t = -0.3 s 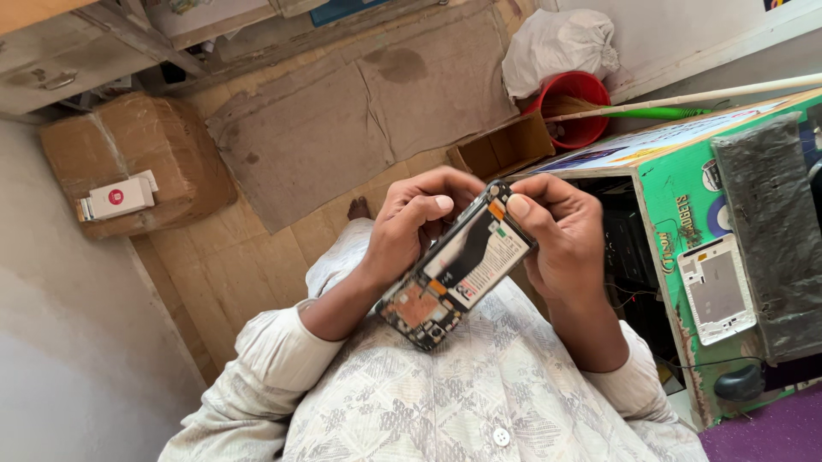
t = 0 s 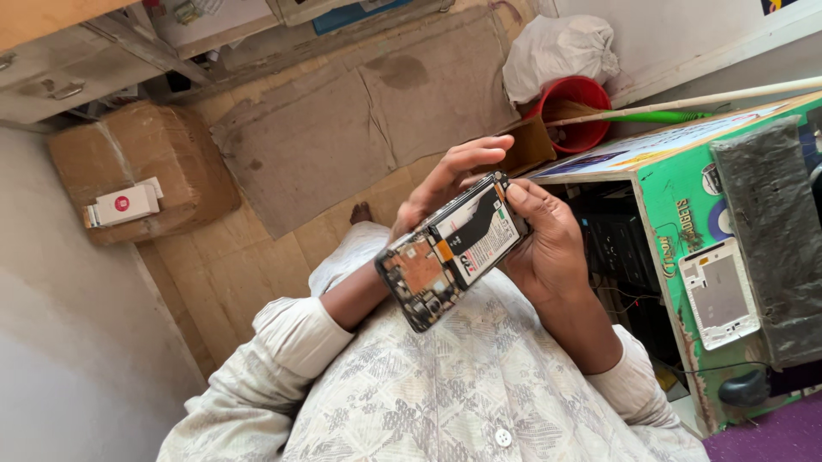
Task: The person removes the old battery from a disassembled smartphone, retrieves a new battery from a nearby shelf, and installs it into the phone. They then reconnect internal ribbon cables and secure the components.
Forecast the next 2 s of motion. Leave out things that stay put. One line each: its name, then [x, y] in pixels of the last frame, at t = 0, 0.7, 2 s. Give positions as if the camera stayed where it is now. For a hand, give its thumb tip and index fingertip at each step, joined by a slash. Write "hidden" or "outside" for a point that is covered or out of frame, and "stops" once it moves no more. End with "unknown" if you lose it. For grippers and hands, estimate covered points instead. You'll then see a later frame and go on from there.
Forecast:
left hand: [440, 204]/[493, 153] [507, 305]/[507, 199] [494, 296]/[489, 227]
right hand: [521, 189]/[501, 188] [518, 200]/[489, 199] [454, 283]/[481, 223]

